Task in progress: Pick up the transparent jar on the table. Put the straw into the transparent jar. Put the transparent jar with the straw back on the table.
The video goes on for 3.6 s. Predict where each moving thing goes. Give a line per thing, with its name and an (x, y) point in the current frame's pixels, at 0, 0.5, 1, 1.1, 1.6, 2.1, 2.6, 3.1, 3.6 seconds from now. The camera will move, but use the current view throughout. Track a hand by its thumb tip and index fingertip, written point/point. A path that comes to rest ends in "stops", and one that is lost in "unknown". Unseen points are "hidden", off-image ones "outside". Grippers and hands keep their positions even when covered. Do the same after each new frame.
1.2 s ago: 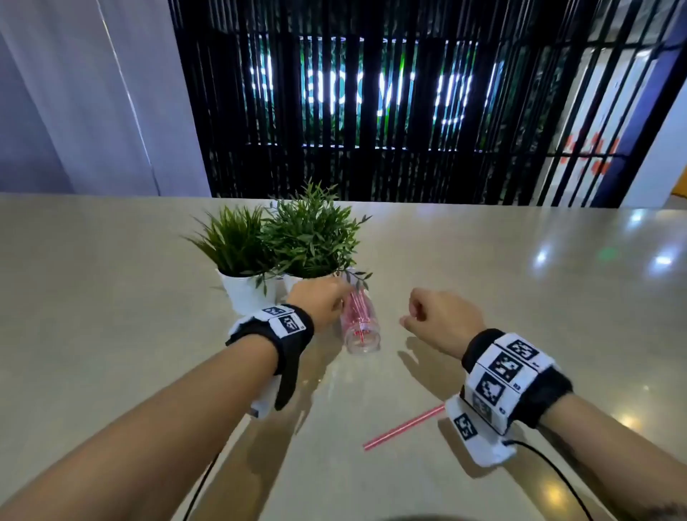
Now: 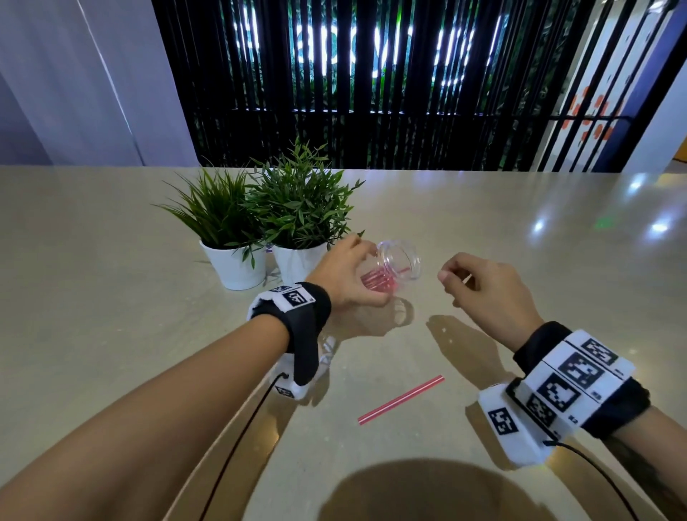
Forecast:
transparent jar with red straws: (384, 271) (339, 316) (322, 322) (321, 322) (321, 326) (321, 324) (339, 325) (386, 302) (387, 253)
red straw: (401, 400) (393, 405) (403, 396) (413, 349) (349, 163) hidden hidden hidden hidden
left hand: (397, 298)/(378, 254) (372, 291)/(348, 273) (353, 284)/(329, 280) (356, 284)/(329, 281) (360, 296)/(336, 274) (353, 292)/(335, 271) (375, 282)/(348, 279) (381, 295)/(373, 264) (376, 249)/(372, 224)
right hand: (442, 269)/(439, 279) (394, 406)/(384, 391) (397, 388)/(389, 392) (407, 334)/(380, 330) (354, 145)/(365, 82) (329, 191)/(322, 219) (326, 348)/(351, 274) (370, 326)/(383, 267) (381, 272)/(403, 236)

